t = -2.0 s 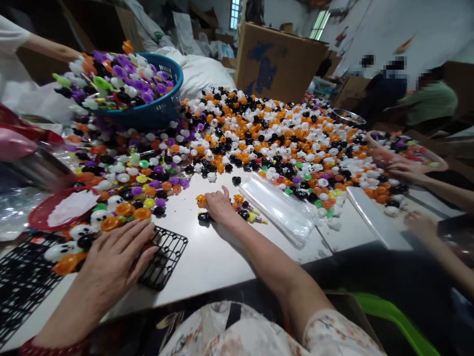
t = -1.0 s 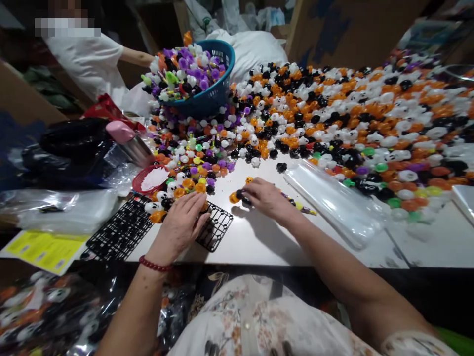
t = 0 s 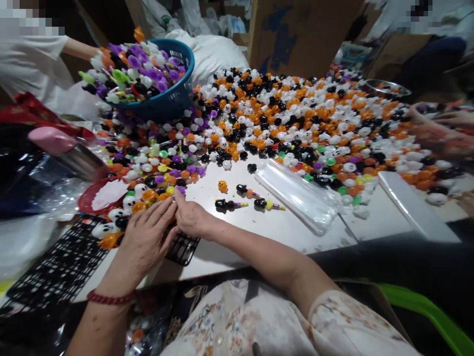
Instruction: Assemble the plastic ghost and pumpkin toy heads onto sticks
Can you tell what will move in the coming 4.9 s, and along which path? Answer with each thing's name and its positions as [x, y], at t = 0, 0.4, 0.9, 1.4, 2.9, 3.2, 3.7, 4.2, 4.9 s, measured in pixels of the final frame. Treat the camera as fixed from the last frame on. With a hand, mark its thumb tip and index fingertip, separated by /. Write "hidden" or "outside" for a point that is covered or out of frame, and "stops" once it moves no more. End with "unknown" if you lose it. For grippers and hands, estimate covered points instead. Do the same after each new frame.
black plastic grid rack holding toys: [161, 235] [161, 235] [161, 235] [159, 239] [161, 236] [161, 239] [164, 236] [169, 223] [167, 226]
black-headed toy stick with orange collar: [248, 192] [243, 189] [221, 195] [186, 203] [183, 208] hidden hidden hidden hidden
black-headed toy stick with black collar: [228, 205] [228, 205] [228, 205] [228, 205] [228, 205] [228, 205] [225, 204] [203, 232] [199, 228]
left hand: [176, 226]/[179, 202] [175, 225]/[177, 201] [175, 226]/[176, 203] [174, 227]/[174, 204] [178, 216]/[182, 203] [181, 214]/[183, 202] [184, 283]/[189, 264] [198, 257]/[200, 240] [194, 257]/[193, 243]
right hand: [172, 213]/[170, 193] [244, 192]/[242, 191] [231, 201]/[229, 199] [185, 215]/[182, 210] [191, 218]/[184, 221] [188, 218]/[182, 219] [237, 210]/[235, 211] [216, 230]/[214, 232] [193, 240]/[194, 237]

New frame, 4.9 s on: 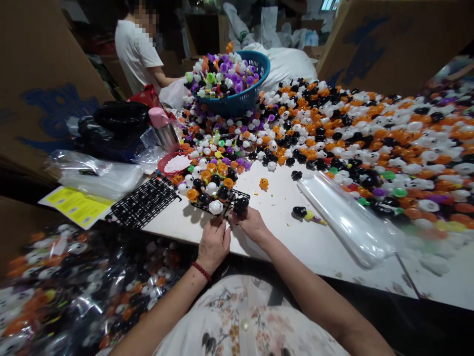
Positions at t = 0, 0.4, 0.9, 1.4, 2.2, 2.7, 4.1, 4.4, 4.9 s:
black plastic grid rack holding toys: [216, 197] [217, 195] [218, 195] [218, 195] [216, 197] [218, 195] [225, 194] stops
black-headed toy stick with black collar: [241, 207] [228, 207] stops
black-headed toy stick with yellow collar: [307, 214] [307, 214] [307, 214] [289, 202] [246, 193] [236, 197] hidden hidden hidden
left hand: [228, 231]/[230, 219] [227, 230]/[231, 219] [228, 226]/[229, 216] [231, 212]/[229, 213] [231, 216]/[230, 213] [231, 215]/[231, 213] [249, 203]/[251, 200] [243, 199]/[244, 200] [237, 195]/[243, 188]
right hand: [232, 216]/[232, 215] [228, 217]/[227, 215] [265, 215]/[263, 206] [292, 211]/[288, 218] [236, 204]/[236, 201] [235, 211]/[229, 205] unknown

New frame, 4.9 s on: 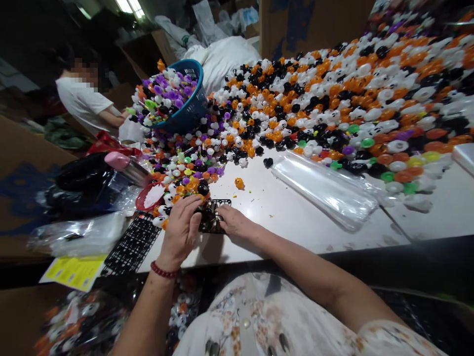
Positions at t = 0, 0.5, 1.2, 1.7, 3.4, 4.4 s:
orange pumpkin head: [239, 183] [237, 189] [232, 218] [236, 219] hidden [251, 224]
toy stick with purple collar: hidden hidden hidden [217, 171] hidden [334, 273]
left hand: [198, 217]/[205, 206] [240, 252]/[244, 237] [233, 217]/[232, 211] [239, 217]/[238, 212] unknown
right hand: [221, 223]/[214, 217] [235, 195]/[229, 187] [241, 226]/[230, 215] [222, 172]/[216, 169] unknown

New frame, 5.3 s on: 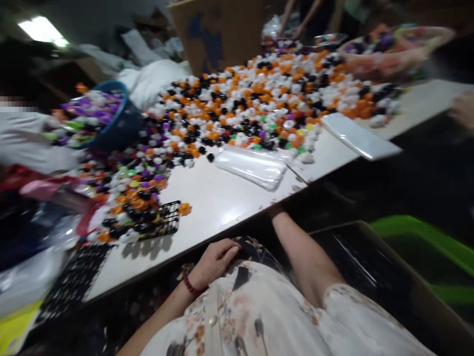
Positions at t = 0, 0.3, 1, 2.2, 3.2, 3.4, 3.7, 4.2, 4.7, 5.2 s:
orange pumpkin head: [184, 209] [178, 210] [183, 223] [189, 217] [192, 202] stops
toy stick with purple collar: hidden hidden [203, 216] [208, 215] [210, 198] stops
black toy head: hidden hidden hidden hidden hidden hidden hidden [187, 191] [189, 192] [178, 194]
left hand: [236, 249]/[241, 252] [191, 218]/[188, 209] [186, 216]/[197, 218] [195, 209]/[199, 222] [203, 195]/[206, 202] [205, 193]/[206, 202] [204, 194]/[206, 201] [192, 193]/[189, 188] [192, 190]/[191, 186] [185, 190]/[181, 189]

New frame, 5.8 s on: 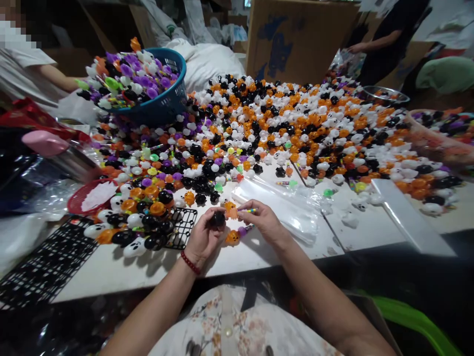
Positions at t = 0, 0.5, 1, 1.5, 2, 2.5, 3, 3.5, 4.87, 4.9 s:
black toy head: [218, 219] [221, 222] [223, 226] [226, 228] [226, 228] [227, 226] [225, 223] hidden hidden hidden
toy stick with orange collar: [237, 213] [235, 218] [238, 226] [240, 230] [238, 228] [236, 229] [234, 221] [232, 210] stops
orange pumpkin head: [229, 207] [229, 207] [229, 207] [229, 207] [229, 207] [229, 207] [229, 207] [229, 204] [226, 216] [226, 216]
toy stick with red-orange collar: hidden hidden hidden hidden hidden hidden hidden [239, 169] [239, 219] [239, 219]
left hand: [215, 212]/[221, 211] [218, 208]/[223, 217] [218, 208]/[226, 222] [223, 210]/[230, 225] [221, 209]/[227, 225] [222, 209]/[228, 224] [221, 210]/[225, 223] [235, 207]/[236, 208] [226, 210]/[224, 211] [226, 210]/[224, 212]
right hand: [238, 213]/[239, 211] [237, 220]/[240, 219] [236, 228]/[241, 226] [240, 229]/[245, 230] [236, 231]/[236, 231] [241, 233]/[239, 236] [238, 224]/[237, 224] [237, 178]/[234, 179] [240, 223]/[241, 220] [240, 223]/[242, 221]

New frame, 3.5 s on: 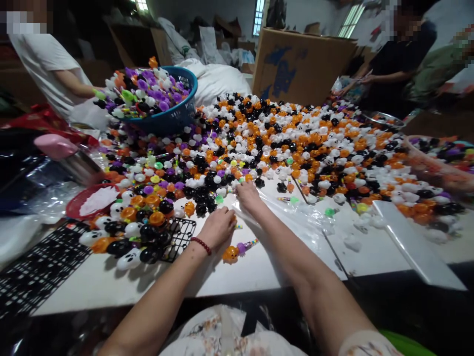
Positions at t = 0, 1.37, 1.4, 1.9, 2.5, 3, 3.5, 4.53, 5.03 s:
orange pumpkin head: [230, 218] [227, 231] [227, 231] [228, 230] [230, 230] [234, 254] stops
toy stick with red-orange collar: [241, 183] [241, 235] [241, 236] [243, 242] [238, 226] [242, 243] stops
white ghost head: hidden hidden hidden hidden hidden [219, 205] [226, 205] [237, 228] [238, 222]
toy stick with green collar: [292, 200] [292, 200] [292, 200] [292, 200] [292, 197] [280, 203] [254, 219] [248, 230] [247, 228]
left hand: [236, 221]/[236, 222] [227, 225]/[225, 225] [227, 225]/[225, 226] unknown
right hand: [239, 191]/[236, 192] [240, 240]/[242, 236] [241, 240]/[242, 237] [241, 241]/[241, 241] [283, 200]/[280, 198] [269, 199]/[272, 202] [257, 220]/[257, 218] [247, 232]/[248, 231] [255, 216]/[252, 211]

